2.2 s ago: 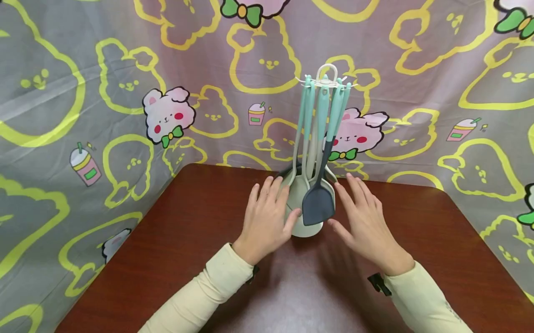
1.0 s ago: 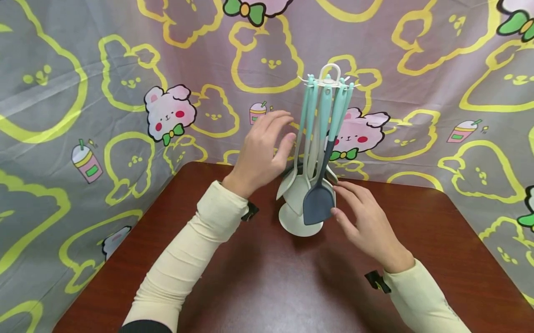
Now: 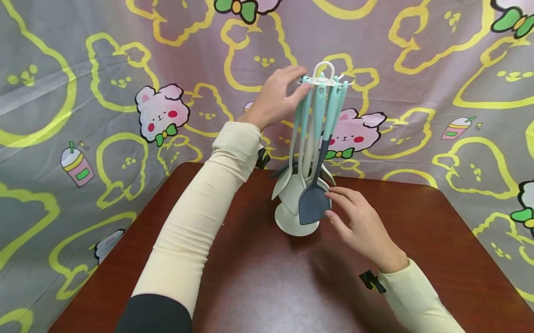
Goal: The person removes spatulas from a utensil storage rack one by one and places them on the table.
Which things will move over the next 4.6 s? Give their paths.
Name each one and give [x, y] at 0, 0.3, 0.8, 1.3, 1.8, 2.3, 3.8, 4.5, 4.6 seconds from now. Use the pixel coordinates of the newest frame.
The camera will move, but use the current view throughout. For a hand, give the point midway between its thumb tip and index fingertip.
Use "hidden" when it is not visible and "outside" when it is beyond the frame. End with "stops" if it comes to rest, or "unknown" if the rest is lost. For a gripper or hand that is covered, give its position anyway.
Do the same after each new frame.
right hand: [326, 206] [327, 207] [325, 209] [318, 208] [321, 204] [320, 201] [328, 156] [321, 150] [321, 151]

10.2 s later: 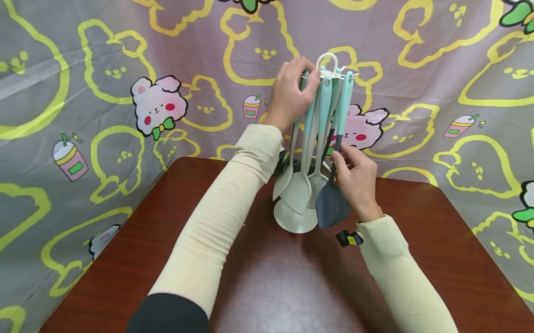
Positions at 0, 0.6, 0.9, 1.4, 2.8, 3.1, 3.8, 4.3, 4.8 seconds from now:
dark spatula with mint handle: [337, 148] [339, 148] [340, 148] [342, 147] [358, 152] [362, 155] [372, 158] [377, 157] [383, 159]
right hand: [334, 149] [335, 151] [336, 151] [338, 149] [352, 155] [357, 155] [367, 160] [373, 160] [378, 159]

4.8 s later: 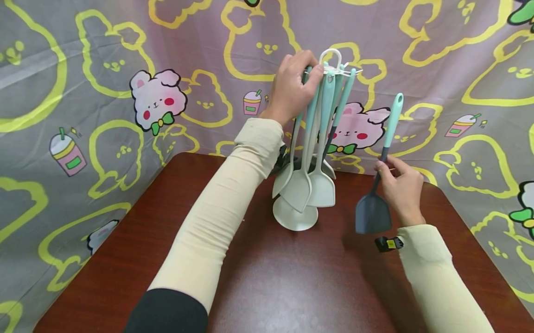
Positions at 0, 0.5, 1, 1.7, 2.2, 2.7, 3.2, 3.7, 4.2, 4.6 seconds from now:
dark spatula with mint handle: [384, 158] [390, 161] [399, 165] [405, 173] [406, 177] [408, 184] [409, 188] [404, 192] [405, 198] [404, 202]
right hand: [379, 159] [386, 163] [396, 166] [401, 174] [403, 179] [406, 185] [408, 190] [405, 193] [407, 201] [407, 204]

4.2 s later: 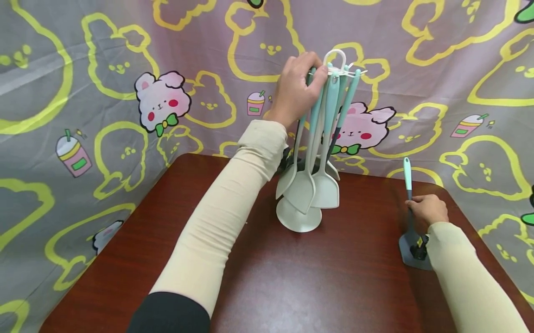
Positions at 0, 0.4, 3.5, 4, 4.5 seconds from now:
dark spatula with mint handle: [410, 199] [409, 202] hidden [451, 255] [451, 255]

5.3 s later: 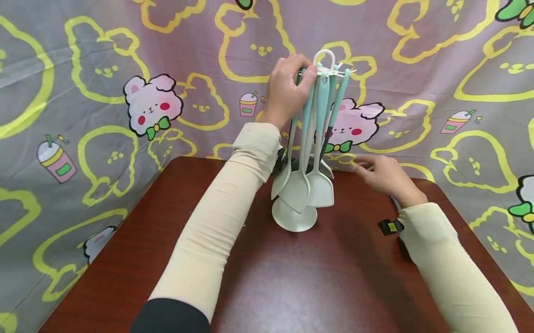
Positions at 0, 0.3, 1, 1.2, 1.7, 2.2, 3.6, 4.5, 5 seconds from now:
second dark spatula with mint handle: [327, 137] [327, 137] [327, 137] [327, 137] [326, 137] [329, 141] [342, 148] stops
right hand: [353, 165] [343, 155] [336, 126] [335, 125] [329, 126] [330, 129] [341, 132] stops

